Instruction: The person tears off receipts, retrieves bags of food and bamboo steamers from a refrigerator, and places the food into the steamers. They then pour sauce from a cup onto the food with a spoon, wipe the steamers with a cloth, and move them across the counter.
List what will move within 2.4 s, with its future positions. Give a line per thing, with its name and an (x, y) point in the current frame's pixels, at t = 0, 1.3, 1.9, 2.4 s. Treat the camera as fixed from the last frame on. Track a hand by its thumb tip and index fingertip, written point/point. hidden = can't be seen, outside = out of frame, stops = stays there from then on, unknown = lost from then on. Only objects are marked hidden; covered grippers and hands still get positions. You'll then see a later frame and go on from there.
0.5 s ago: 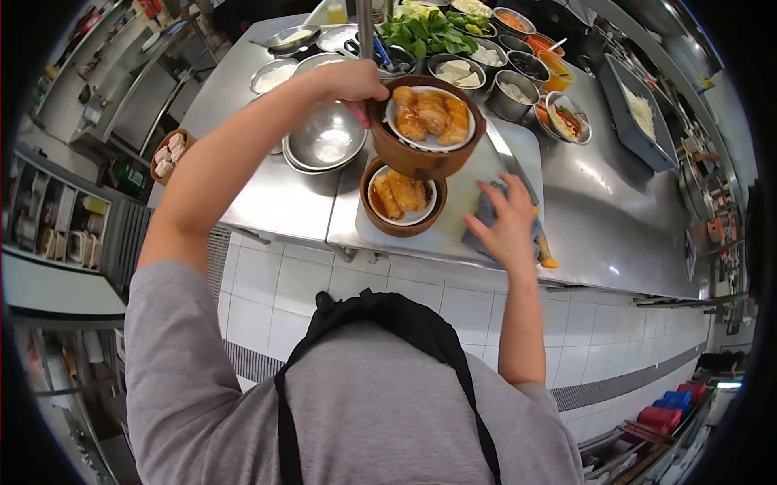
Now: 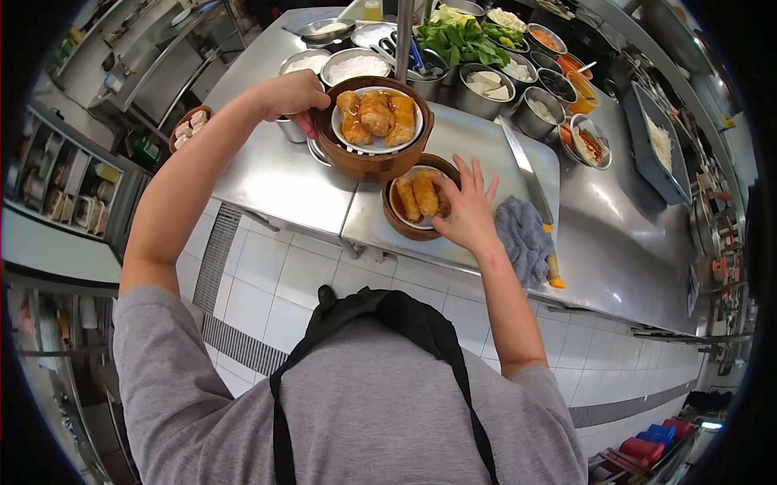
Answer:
bamboo steamer with sauced golden rolls: (374, 126) (438, 157) (206, 28) (215, 62)
bamboo steamer with sauced golden rolls: (421, 198) (417, 199) (209, 70) (216, 84)
left hand: (325, 105)/(321, 118) (387, 112)/(403, 132) (153, 27)/(185, 38) (187, 58)/(206, 65)
right hand: (441, 217)/(438, 181) (494, 155)/(470, 147) outside/(233, 11) (232, 44)/(233, 51)

